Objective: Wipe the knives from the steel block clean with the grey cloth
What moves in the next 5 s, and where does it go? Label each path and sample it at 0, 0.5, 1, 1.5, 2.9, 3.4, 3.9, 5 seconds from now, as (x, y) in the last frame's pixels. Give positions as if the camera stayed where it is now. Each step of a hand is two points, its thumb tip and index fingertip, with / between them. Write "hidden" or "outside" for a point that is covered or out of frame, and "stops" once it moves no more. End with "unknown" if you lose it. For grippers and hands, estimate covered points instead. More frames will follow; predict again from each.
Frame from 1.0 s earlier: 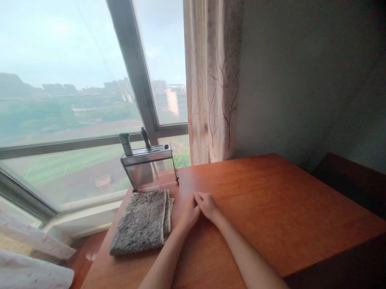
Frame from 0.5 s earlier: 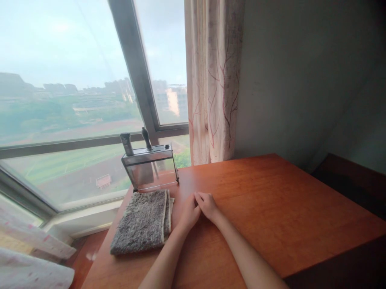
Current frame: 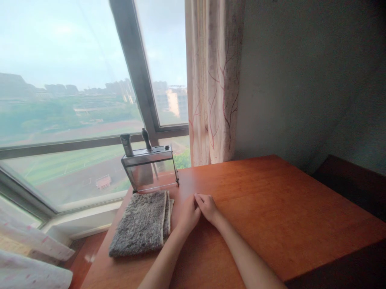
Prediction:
grey cloth: (143, 223) (146, 222) (149, 223) (188, 224) (197, 218) stops
steel knife block: (151, 169) (151, 169) (151, 169) (151, 169) (151, 170) (157, 169) (179, 167) (189, 166)
cleaver with black handle: (138, 167) (138, 167) (138, 167) (138, 167) (137, 167) (145, 167) (167, 165) (178, 164)
left hand: (200, 204)/(203, 201) (159, 207)/(160, 197) (154, 212)/(151, 199) (188, 213)/(184, 199) unknown
right hand: (195, 194)/(196, 206) (194, 198)/(195, 209) (194, 198)/(195, 209) (197, 196)/(194, 193) (166, 162)/(168, 157) (176, 169)/(177, 161) (199, 167)/(197, 159) (214, 184)/(213, 179)

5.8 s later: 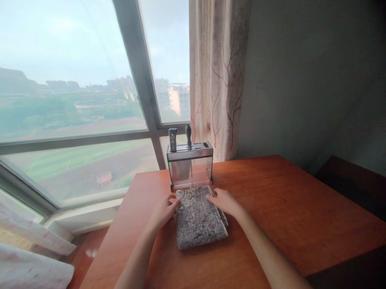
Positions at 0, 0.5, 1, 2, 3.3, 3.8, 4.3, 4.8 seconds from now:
grey cloth: (200, 217) (197, 215) (197, 209) stops
cleaver with black handle: (179, 162) (179, 162) (179, 162) (179, 162) (179, 162) (179, 162) (179, 161) (180, 148)
left hand: (180, 199)/(178, 201) (182, 201)/(179, 196) (185, 199)/(188, 195) (188, 200)/(186, 196) (170, 167)/(168, 162) (181, 136)/(176, 132) (180, 131)/(177, 133) (182, 119)/(178, 122)
right hand: (207, 196)/(213, 198) (202, 200)/(205, 186) (208, 198)/(210, 180) (212, 202)/(204, 203) (208, 199)/(202, 198) stops

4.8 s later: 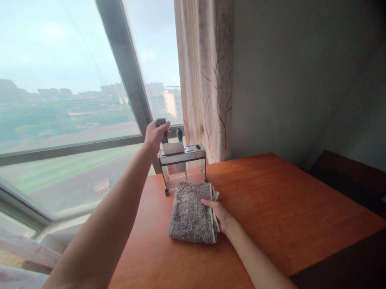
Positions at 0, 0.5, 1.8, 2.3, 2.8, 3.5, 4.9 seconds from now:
grey cloth: (193, 213) (193, 212) (202, 203) (209, 202) (216, 197) (219, 195) (210, 201)
cleaver with black handle: (172, 153) (162, 135) (181, 175) (186, 189) (192, 190) (193, 189) (198, 185)
left hand: (172, 124)/(168, 127) (153, 98)/(149, 100) (150, 153)/(147, 158) (156, 188)/(153, 188) (168, 195)/(172, 195) (169, 196)/(175, 204) (173, 195)/(182, 198)
right hand: (201, 201)/(196, 201) (201, 201)/(196, 201) (209, 196)/(202, 193) (214, 190)/(207, 187) (220, 187)/(213, 184) (227, 186)/(220, 181) (219, 195)/(212, 189)

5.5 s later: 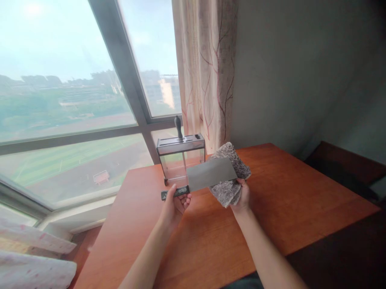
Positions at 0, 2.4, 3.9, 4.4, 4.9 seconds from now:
grey cloth: (229, 177) (212, 195) hidden hidden (217, 187)
cleaver with black handle: (204, 176) (210, 179) (211, 181) (216, 185) (208, 181)
left hand: (178, 186)/(186, 192) (181, 187)/(190, 193) (181, 186)/(187, 192) (186, 187)/(193, 194) (179, 185)/(187, 190)
right hand: (235, 178)/(231, 171) (221, 181)/(214, 180) unknown

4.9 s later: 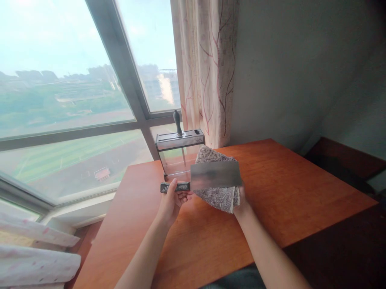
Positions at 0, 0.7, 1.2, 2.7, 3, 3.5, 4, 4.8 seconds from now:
grey cloth: (217, 182) (207, 187) (222, 177) (221, 164) (212, 172) (222, 164) (234, 168) (197, 182)
cleaver with black handle: (207, 176) (206, 170) (201, 169) (197, 169) (198, 174) (197, 169) stops
left hand: (178, 181)/(186, 185) (179, 180)/(186, 184) (172, 178)/(181, 182) (168, 181)/(177, 180) (174, 183)/(183, 181) (175, 183)/(182, 179) (171, 182)/(178, 177) (173, 182)/(183, 178)
right hand: (231, 171)/(222, 172) (221, 177)/(214, 176) (237, 171)/(229, 167) (214, 180)/(220, 163) (201, 190)/(202, 170) (210, 178)/(215, 160) (231, 173)/(237, 166) (193, 204)/(185, 183)

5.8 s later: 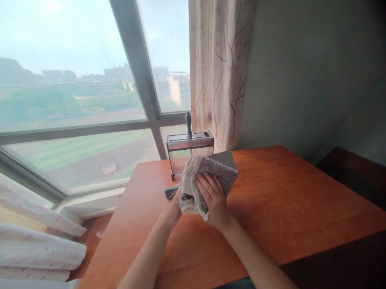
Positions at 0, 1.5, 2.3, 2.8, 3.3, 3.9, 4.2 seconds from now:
grey cloth: (207, 183) (230, 162) (212, 174) (214, 172) (238, 170) (237, 177) (235, 180)
right hand: (201, 202)/(196, 181) (222, 174)/(226, 157) (204, 193)/(204, 172) (204, 192)/(202, 170) (233, 170)/(236, 159) (237, 170)/(238, 163) (238, 171)/(231, 166)

